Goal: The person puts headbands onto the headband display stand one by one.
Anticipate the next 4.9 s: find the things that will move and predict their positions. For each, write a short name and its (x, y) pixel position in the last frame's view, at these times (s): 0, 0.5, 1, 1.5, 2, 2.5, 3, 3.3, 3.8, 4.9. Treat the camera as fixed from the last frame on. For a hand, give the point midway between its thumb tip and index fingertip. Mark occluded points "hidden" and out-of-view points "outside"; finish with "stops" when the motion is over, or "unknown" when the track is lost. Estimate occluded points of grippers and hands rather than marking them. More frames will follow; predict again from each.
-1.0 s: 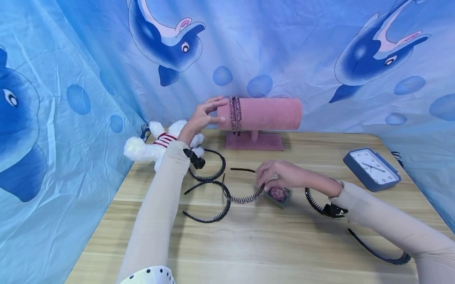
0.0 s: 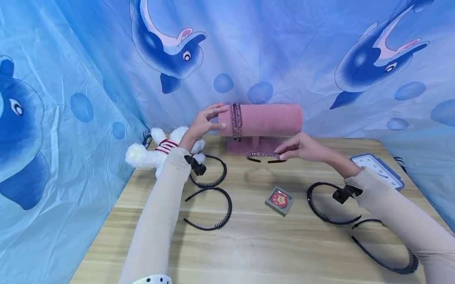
pink rhinestone headband: (264, 155) (279, 141) (296, 131) (316, 128) (327, 121) (320, 115) (315, 114) (312, 114) (303, 115) (300, 118)
right hand: (275, 157) (287, 145) (304, 136) (322, 133) (333, 127) (322, 120) (312, 113) (310, 111) (302, 111) (298, 112)

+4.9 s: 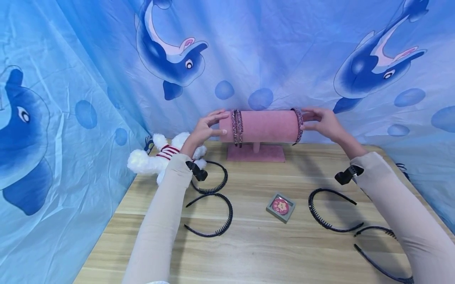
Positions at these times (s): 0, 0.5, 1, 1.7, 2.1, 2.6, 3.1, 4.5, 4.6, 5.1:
pink rhinestone headband: (300, 124) (298, 125) (294, 124) (285, 125) (277, 125) (268, 124) (260, 125) (247, 126) stops
right hand: (298, 118) (293, 123) (291, 122) (281, 121) (272, 121) (263, 121) (255, 120) (242, 122) stops

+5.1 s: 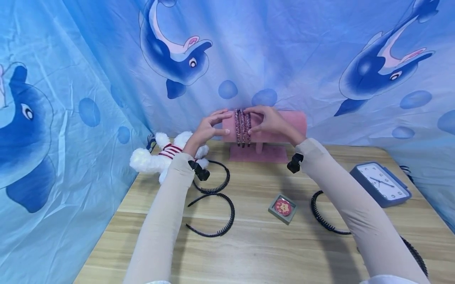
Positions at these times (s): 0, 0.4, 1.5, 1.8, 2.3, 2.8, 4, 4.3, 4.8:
black toothed headband: (233, 215) (233, 215) (233, 215) (234, 216) (241, 223) (236, 223) (293, 148) (320, 147) (337, 131)
right hand: (243, 121) (243, 123) (228, 214) (230, 216) (237, 219) (240, 214) (295, 151) (319, 148) (334, 131)

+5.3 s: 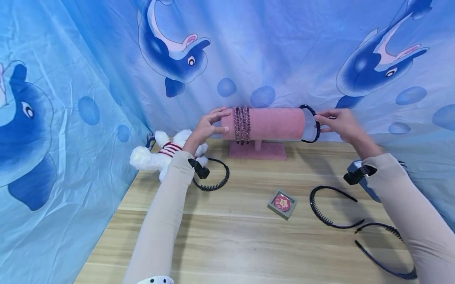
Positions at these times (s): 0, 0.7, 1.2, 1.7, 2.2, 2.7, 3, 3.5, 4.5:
black toothed headband: (316, 119) (306, 122) (303, 123) (297, 123) (285, 123) (274, 123) (266, 124) (256, 124) (254, 123)
right hand: (314, 116) (303, 114) (300, 119) (293, 120) (281, 117) (268, 115) (261, 115) (251, 114) (249, 134)

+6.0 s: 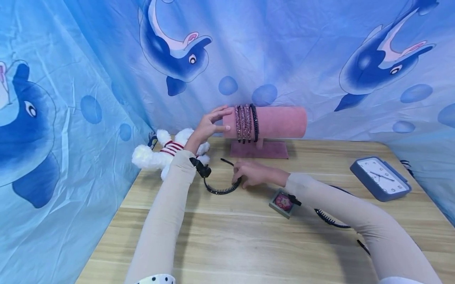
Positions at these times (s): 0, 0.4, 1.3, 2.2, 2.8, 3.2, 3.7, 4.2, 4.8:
black toothed headband: (229, 190) (230, 194) (234, 178) (283, 148) (329, 138) (331, 127) (315, 119) (307, 121) (306, 121)
right hand: (233, 187) (238, 192) (239, 182) (288, 152) (334, 141) (333, 132) (315, 123) (306, 121) (305, 119)

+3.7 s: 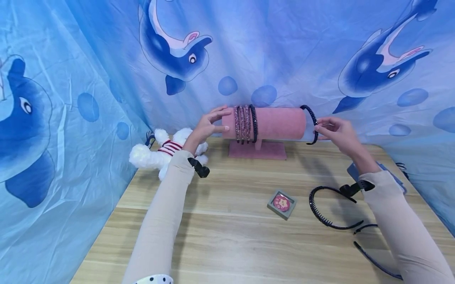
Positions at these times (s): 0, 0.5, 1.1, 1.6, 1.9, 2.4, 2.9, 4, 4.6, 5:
black toothed headband: (314, 121) (306, 123) (305, 123) (305, 123) (305, 123) (303, 123) (290, 124) (272, 124) (268, 125) (264, 125)
right hand: (314, 125) (305, 122) (304, 121) (302, 119) (301, 118) (297, 119) (284, 118) (266, 117) (262, 116) (258, 115)

